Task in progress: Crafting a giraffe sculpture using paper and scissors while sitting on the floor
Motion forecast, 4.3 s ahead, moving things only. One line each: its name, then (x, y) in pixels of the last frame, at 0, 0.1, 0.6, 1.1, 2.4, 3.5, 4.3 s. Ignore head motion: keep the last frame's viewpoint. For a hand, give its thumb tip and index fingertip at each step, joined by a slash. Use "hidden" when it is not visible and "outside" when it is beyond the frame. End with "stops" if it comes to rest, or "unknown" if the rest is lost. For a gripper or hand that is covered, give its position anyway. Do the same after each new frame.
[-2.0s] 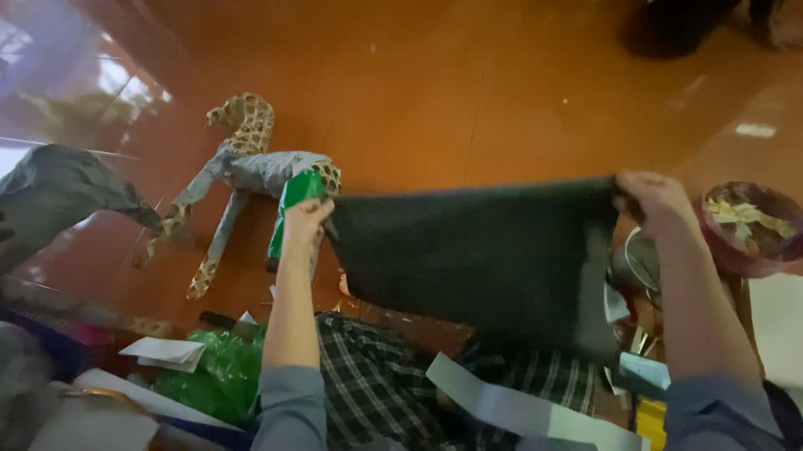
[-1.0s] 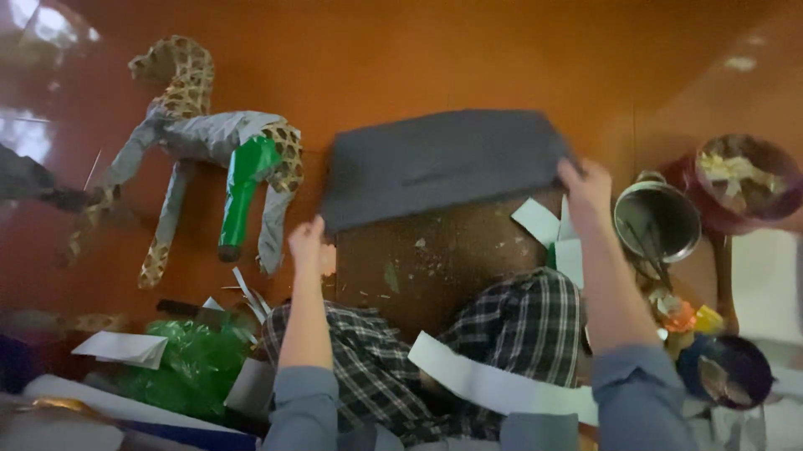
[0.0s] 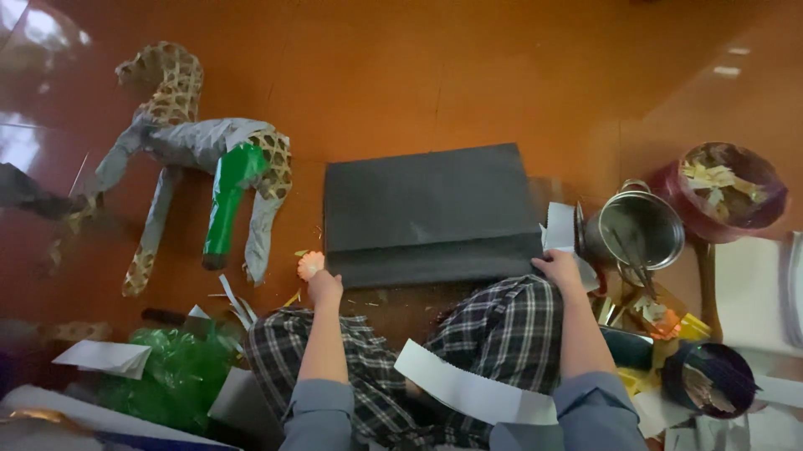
left hand: (341, 278)/(330, 282) (340, 281)/(330, 284) (339, 282)/(330, 282) (441, 264)/(439, 241) (439, 271)/(439, 241) (385, 256)/(376, 236) (323, 226)/(308, 221)
right hand: (531, 260)/(539, 258) (531, 263)/(541, 258) (529, 261)/(540, 259) (527, 257)/(537, 259) (436, 253)/(442, 270) (521, 206)/(524, 209) (508, 208)/(513, 209)

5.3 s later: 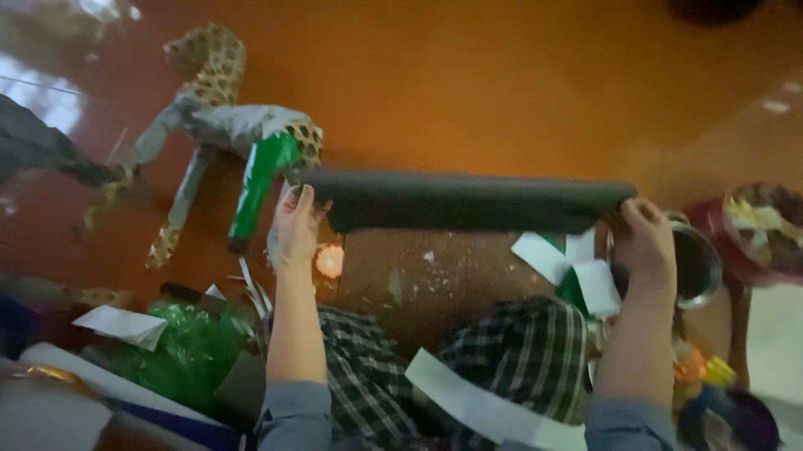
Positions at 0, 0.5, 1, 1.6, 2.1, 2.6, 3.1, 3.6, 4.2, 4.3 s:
large dark gray paper sheet: (464, 203) (456, 244) stops
left hand: (307, 188)/(312, 190) (360, 261)/(346, 258) (359, 262)/(345, 260) (358, 263)/(344, 261) (358, 266)/(347, 264) (355, 253)/(342, 251) (430, 267)/(433, 246) (440, 278)/(438, 251) (423, 276)/(403, 240) (425, 276)/(402, 240)
right hand: (616, 228)/(618, 214) (556, 274)/(566, 275) (555, 278)/(559, 270) (560, 271)/(555, 276) (559, 271)/(554, 276) (559, 270)/(558, 276) (558, 271)/(554, 275) (497, 263)/(501, 267) (530, 269)/(545, 287) (529, 265)/(545, 270)

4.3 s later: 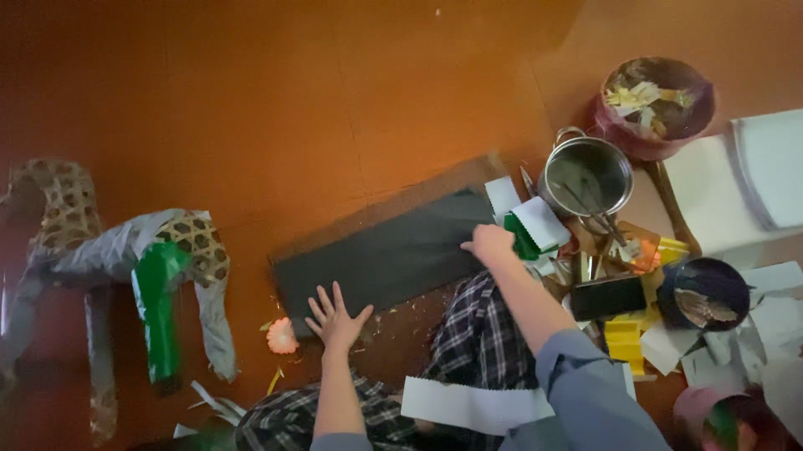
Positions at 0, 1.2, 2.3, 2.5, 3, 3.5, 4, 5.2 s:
red-handled scissors: hidden hidden hidden hidden hidden (556, 348) (393, 374) (388, 356)
left hand: (373, 307)/(335, 283) (320, 324)/(301, 308) (397, 406)/(396, 417) (397, 405)/(396, 415) (388, 408)/(392, 397) (291, 349)/(293, 342) (301, 331)/(298, 329) (318, 333)/(300, 313)
right hand: (464, 243)/(480, 239) (566, 254)/(563, 249) unknown

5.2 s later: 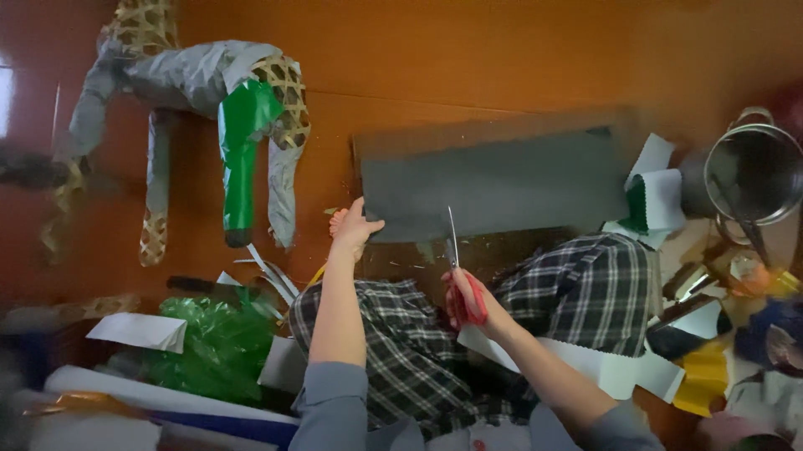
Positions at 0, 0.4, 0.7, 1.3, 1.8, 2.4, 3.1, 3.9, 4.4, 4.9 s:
large dark gray paper sheet: (492, 188) (488, 187) (486, 189) (487, 197) (483, 201) (489, 200) (538, 219) (526, 228) (526, 214) (532, 216)
small dark gray paper rectangle: hidden hidden hidden hidden hidden hidden (362, 209) (348, 225) stops
red-handled scissors: (459, 273) (454, 272) (452, 273) (445, 259) (444, 247) (443, 228) (520, 261) (550, 225) (516, 228) (514, 227)
left hand: (379, 225)/(364, 198) (381, 227)/(365, 198) (382, 219)/(363, 198) (384, 219)/(364, 190) (381, 216)/(364, 191) (382, 216)/(362, 193) (348, 220)/(314, 205) (446, 257)/(434, 239) (442, 240)/(431, 230) (459, 237)/(438, 227)
right hand: (456, 270)/(442, 280) (448, 268)/(436, 284) (446, 275)/(436, 285) (438, 254)/(430, 272) (436, 242)/(432, 271) (431, 227)/(430, 248) (514, 255)/(502, 271) (539, 229)/(535, 232) (498, 240)/(507, 248) (497, 237)/(510, 249)

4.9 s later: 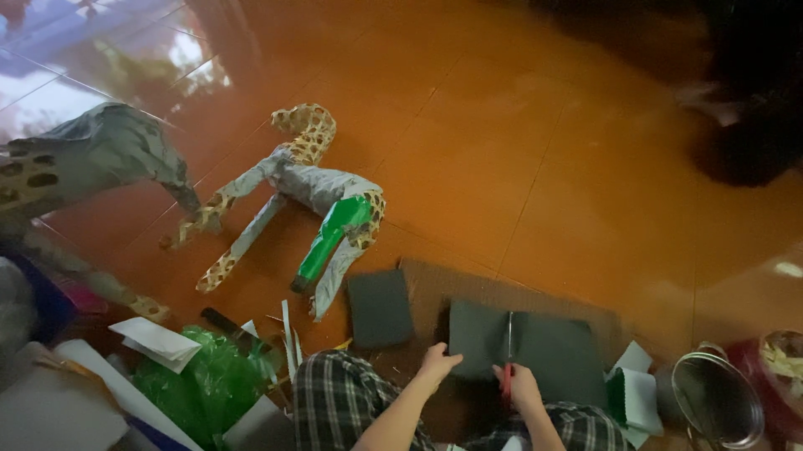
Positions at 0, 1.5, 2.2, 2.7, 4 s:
large dark gray paper sheet: (524, 352) (524, 351) (527, 353) (524, 353) (474, 312)
red-handled scissors: (508, 361) (506, 365) (501, 363) (499, 363) (482, 404)
left hand: (461, 355)/(445, 345) (463, 358)/(463, 346) (451, 361)/(439, 342) (463, 368)/(460, 359) (417, 325)/(410, 311)
right hand: (493, 366)/(501, 380) (491, 369)/(498, 381) (486, 369)/(494, 378) (486, 374)/(495, 374) (483, 395)/(464, 405)

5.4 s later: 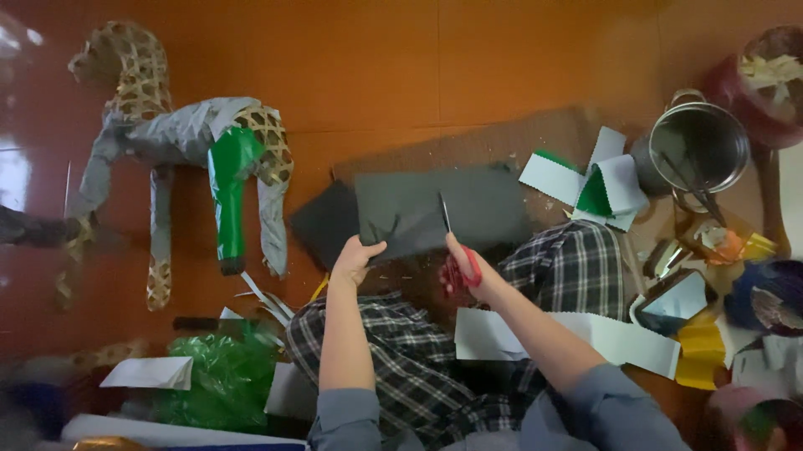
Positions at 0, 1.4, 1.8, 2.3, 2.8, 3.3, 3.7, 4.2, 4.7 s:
large dark gray paper sheet: (439, 210) (484, 236) stops
folded dark gray paper piece: hidden (394, 266) (418, 242) (398, 238) (373, 249) (414, 263) (428, 274) (438, 291) (444, 298)
red-handled scissors: (454, 246) (529, 313) (506, 398) (482, 441) (481, 393) (481, 362) (479, 323) (480, 317) (481, 297)
left hand: (390, 244)/(382, 230) (368, 288)/(365, 269) (398, 280)/(402, 284) (399, 294)/(381, 265) (374, 297)/(367, 271) (397, 305)/(399, 280) (412, 311)/(413, 285) (417, 330)/(422, 306) (423, 344)/(428, 319)
right hand: (445, 235)/(438, 260) (504, 323)/(502, 316) (514, 435)/(485, 397) outside/(448, 436) (510, 394)/(450, 397) (509, 349)/(462, 380) (493, 308)/(458, 335) (501, 296)/(451, 324) (495, 280)/(460, 304)

